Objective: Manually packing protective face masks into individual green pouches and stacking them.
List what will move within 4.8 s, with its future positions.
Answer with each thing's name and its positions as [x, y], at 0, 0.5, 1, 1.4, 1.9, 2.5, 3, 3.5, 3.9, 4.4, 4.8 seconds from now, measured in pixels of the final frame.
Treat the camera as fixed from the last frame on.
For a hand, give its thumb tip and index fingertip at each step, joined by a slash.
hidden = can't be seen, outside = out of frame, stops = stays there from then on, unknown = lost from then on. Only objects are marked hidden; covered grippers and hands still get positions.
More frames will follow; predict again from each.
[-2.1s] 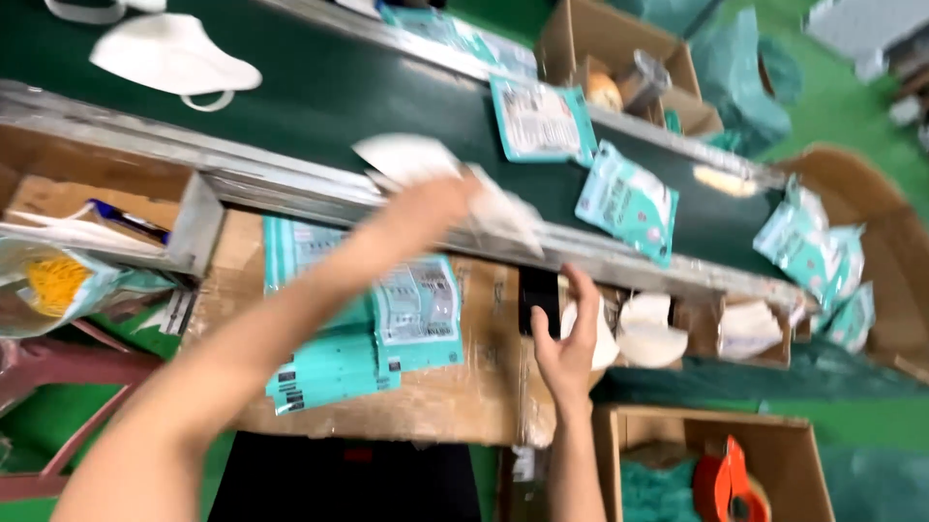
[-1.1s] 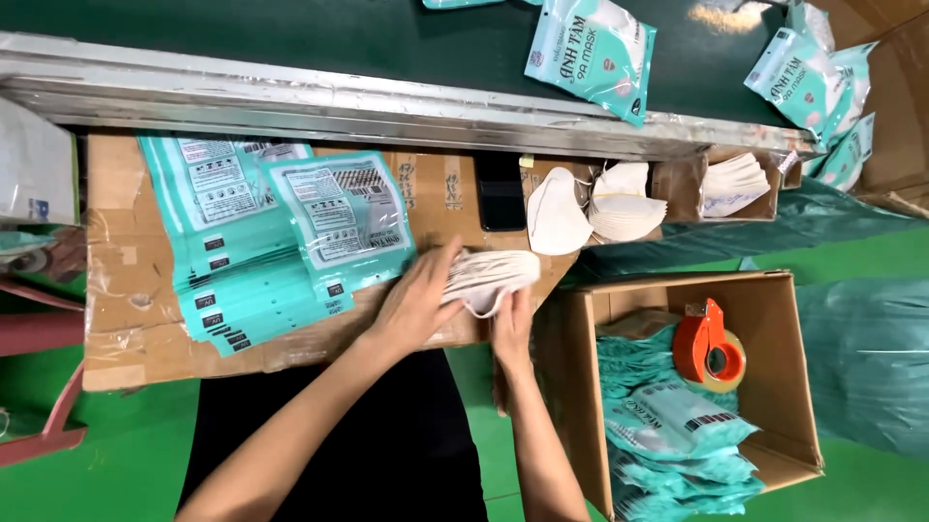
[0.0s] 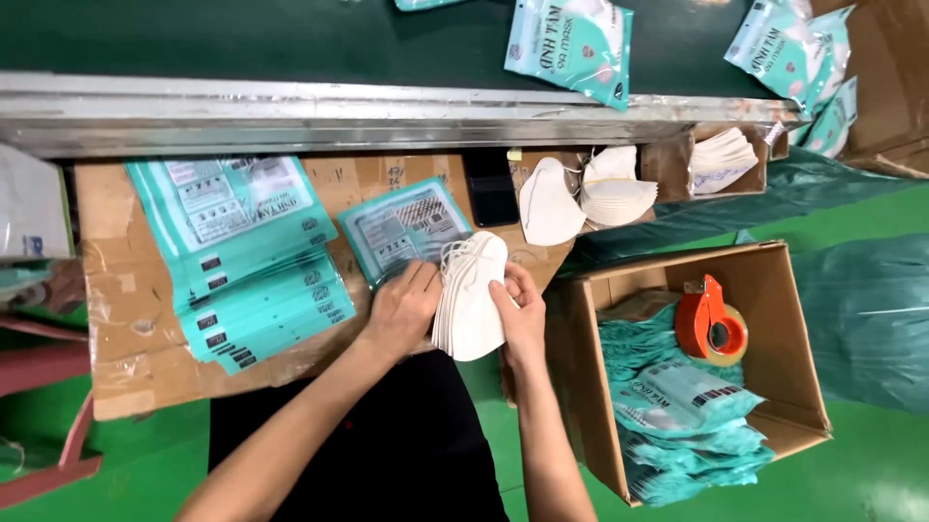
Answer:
stack of white face masks: [472, 296] [480, 290] [416, 259] [405, 273] [410, 307] [414, 394] [404, 372] [385, 345] hidden hidden hidden
stack of white face masks: hidden hidden hidden hidden hidden outside outside outside outside [357, 74] [492, 284]
green mask pouch: [406, 232] [450, 214] [341, 192] [402, 264] [405, 300] [409, 379] [399, 342] [380, 323] [586, 36] stops
left hand: [436, 306]/[438, 289] [452, 314]/[455, 302] [389, 275]/[365, 250] [435, 364]/[440, 334] [339, 292]/[343, 278] [362, 354]/[358, 346] [389, 335]/[389, 322] [319, 308]/[320, 283] [312, 133]/[239, 19] [346, 93]/[357, 78] [426, 287]/[453, 259]
right hand: [493, 284]/[492, 269] [496, 278]/[500, 268] [440, 298]/[429, 284] [458, 304]/[461, 287] [488, 289]/[488, 283] [455, 320]/[458, 319] [435, 319]/[433, 307] [425, 313]/[426, 282] [526, 208]/[564, 167] [497, 246]/[525, 201] [471, 291]/[509, 223]

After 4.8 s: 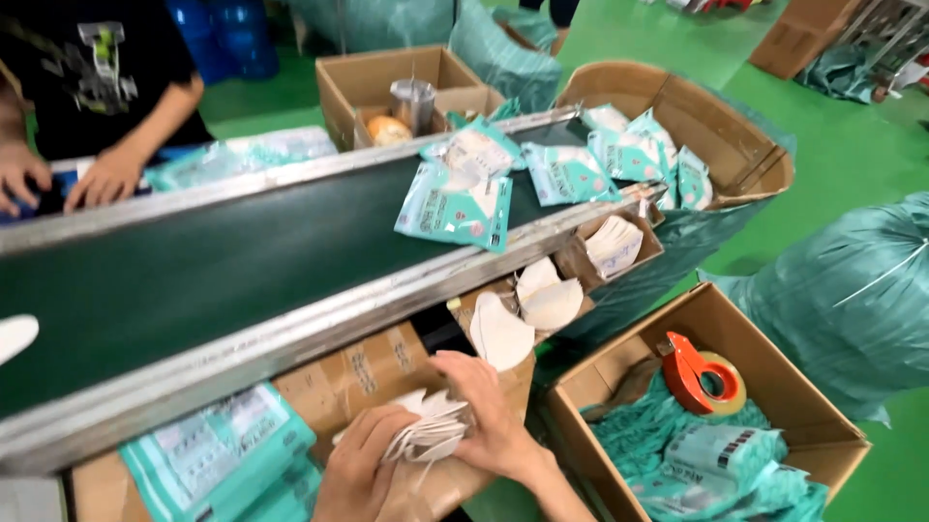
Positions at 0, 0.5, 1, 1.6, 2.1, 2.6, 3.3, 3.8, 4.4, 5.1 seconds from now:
stack of white face masks: [414, 425] [410, 421] [392, 417] [407, 423] [406, 428] [409, 428] [413, 413] [329, 474] [363, 401] [277, 493]
green mask pouch: hidden hidden hidden hidden [198, 462] [198, 462] [198, 462] [240, 434] [234, 444] [207, 447]
left hand: [395, 447]/[407, 412] [414, 451]/[395, 408] [421, 458]/[365, 385] [426, 439]/[383, 392] [427, 444]/[375, 386] [430, 445]/[390, 385] [323, 466]/[317, 440] [263, 458]/[265, 449] [256, 494]/[249, 482] [232, 485]/[229, 479]
right hand: [429, 433]/[432, 363] [423, 442]/[434, 350] [422, 439]/[440, 342] [423, 443]/[435, 365] [420, 445]/[436, 355] [420, 450]/[432, 380] [457, 396]/[458, 382] [368, 408]/[353, 392] [406, 363]/[392, 357] [311, 438]/[308, 431]

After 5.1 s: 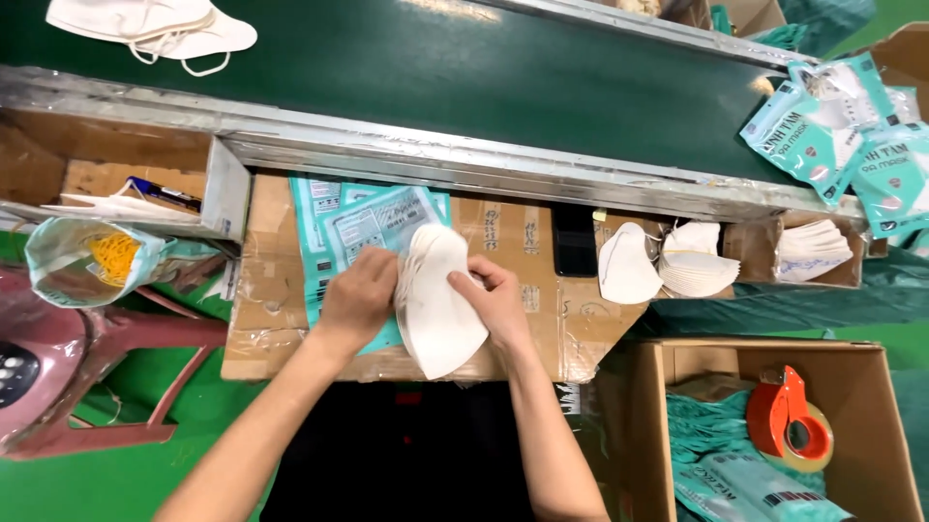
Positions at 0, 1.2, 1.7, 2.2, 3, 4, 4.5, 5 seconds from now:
stack of white face masks: [438, 300] [457, 232] [438, 323] [477, 361] [474, 380] hidden hidden hidden
stack of white face masks: [152, 26] [152, 26] [152, 26] [152, 26] [152, 26] [577, 236] [547, 299] [545, 285]
green mask pouch: [385, 235] [446, 226] [442, 321] [487, 351] [489, 362] [668, 126] stops
left hand: [390, 274]/[392, 269] [481, 358]/[483, 336] [366, 315]/[376, 300] unknown
right hand: [454, 277]/[453, 270] [483, 302]/[478, 290] [520, 327]/[546, 298] [535, 318]/[538, 322] [501, 350]/[504, 338] [573, 268]/[590, 224] [529, 325]/[551, 288] [575, 294]/[575, 277]

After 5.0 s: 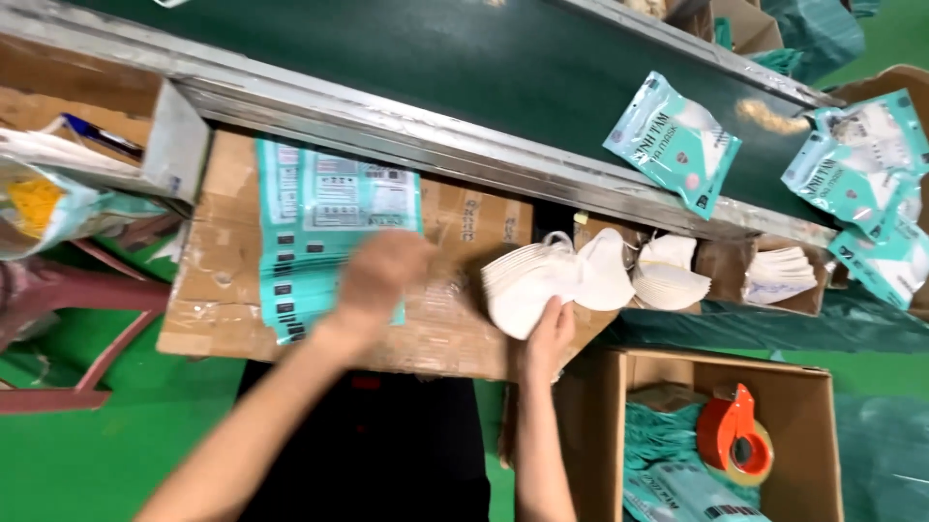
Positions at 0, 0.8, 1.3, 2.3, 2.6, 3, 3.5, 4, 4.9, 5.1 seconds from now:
stack of white face masks: [531, 287] [414, 297] [455, 274] [446, 308] [424, 369] [437, 358] hidden hidden hidden hidden
stack of white face masks: hidden outside outside outside outside outside outside [550, 202] [526, 318] [525, 301]
green mask pouch: [363, 206] [386, 210] [424, 201] [454, 292] [438, 347] [451, 338] [652, 129] [659, 160] stops
left hand: [422, 265]/[433, 248] [383, 241]/[384, 235] [432, 275]/[419, 244] [414, 290]/[411, 271] [393, 296]/[391, 293] [426, 316]/[424, 307] [423, 111]/outside [521, 225]/[551, 207] [500, 341]/[499, 265] [485, 321]/[485, 264]
right hand: [553, 298]/[553, 279] [436, 270]/[449, 265] [480, 261]/[489, 246] [523, 289]/[539, 264] [529, 286]/[520, 286] [492, 307]/[492, 311] [615, 188]/[662, 155] [558, 263]/[595, 222] [495, 335]/[548, 290] [533, 314]/[536, 293]

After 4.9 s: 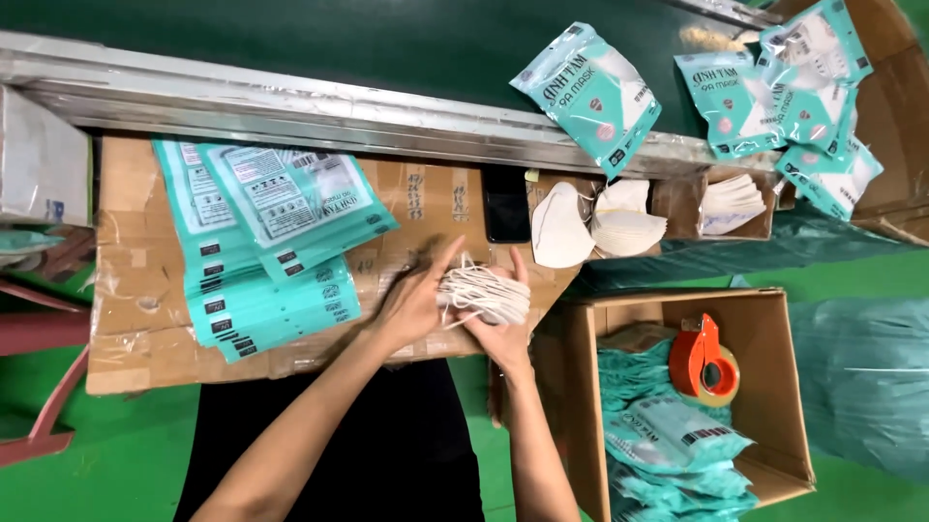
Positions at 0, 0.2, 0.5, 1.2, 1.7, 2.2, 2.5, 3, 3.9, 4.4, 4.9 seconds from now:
stack of white face masks: [483, 294] [481, 276] [506, 249] [455, 229] [346, 267] [375, 281] [384, 272] [420, 216] [459, 367] [436, 384] [382, 374]
green mask pouch: [298, 203] [298, 203] [319, 190] [258, 198] [254, 208] [334, 191] [332, 194] [390, 198] [431, 340] stops
left hand: [467, 314]/[455, 237] [449, 296]/[441, 237] [350, 229]/[350, 227] [310, 239]/[303, 229] [318, 244]/[318, 232] [350, 277]/[345, 262] [356, 268]/[335, 245] [418, 331]/[421, 314] [374, 292]/[368, 281] [400, 303]/[395, 293] [419, 349]/[406, 340]
right hand: [461, 310]/[510, 256] [498, 282]/[499, 259] [518, 238]/[507, 221] [495, 209]/[481, 190] [376, 228]/[379, 212] [398, 247]/[405, 232] [401, 244]/[416, 220] [438, 278]/[432, 261] [498, 272]/[495, 275] [461, 301]/[466, 302] [443, 353]/[444, 342]

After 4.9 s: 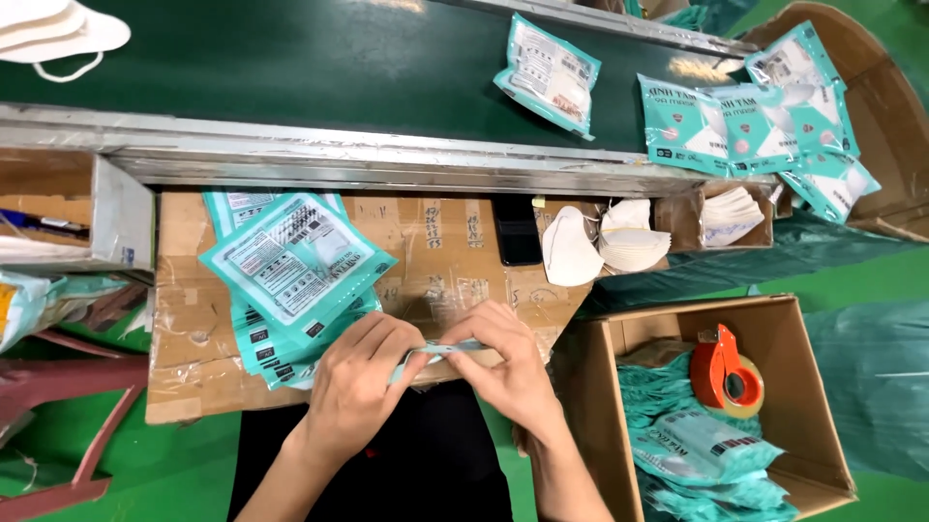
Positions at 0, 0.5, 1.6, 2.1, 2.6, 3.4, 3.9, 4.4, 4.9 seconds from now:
stack of white face masks: [391, 365] [353, 360] hidden hidden hidden hidden hidden hidden hidden
stack of white face masks: [58, 29] [58, 29] [58, 29] [58, 29] [58, 29] [58, 29] [58, 29] [249, 18] [527, 260]
green mask pouch: [433, 352] [347, 340] [477, 97] stops
pile of empty green pouches: [290, 290] [290, 290] [293, 284] [282, 277] [281, 274] [285, 263] [292, 266] stops
left hand: [424, 354]/[412, 346] [337, 330]/[332, 319] [211, 287]/[196, 261] [211, 294]/[198, 268] [208, 287]/[194, 260] [234, 267]/[192, 243] [241, 238]/[173, 190] [319, 53]/[319, 32] [492, 295]/[449, 175]
right hand: [448, 357]/[448, 347] [502, 318]/[499, 302] [381, 243]/[377, 229] [353, 233]/[353, 206] [350, 236]/[345, 204] [330, 214]/[338, 189] [430, 232]/[413, 213] [447, 255]/[447, 233] [522, 281]/[523, 246]

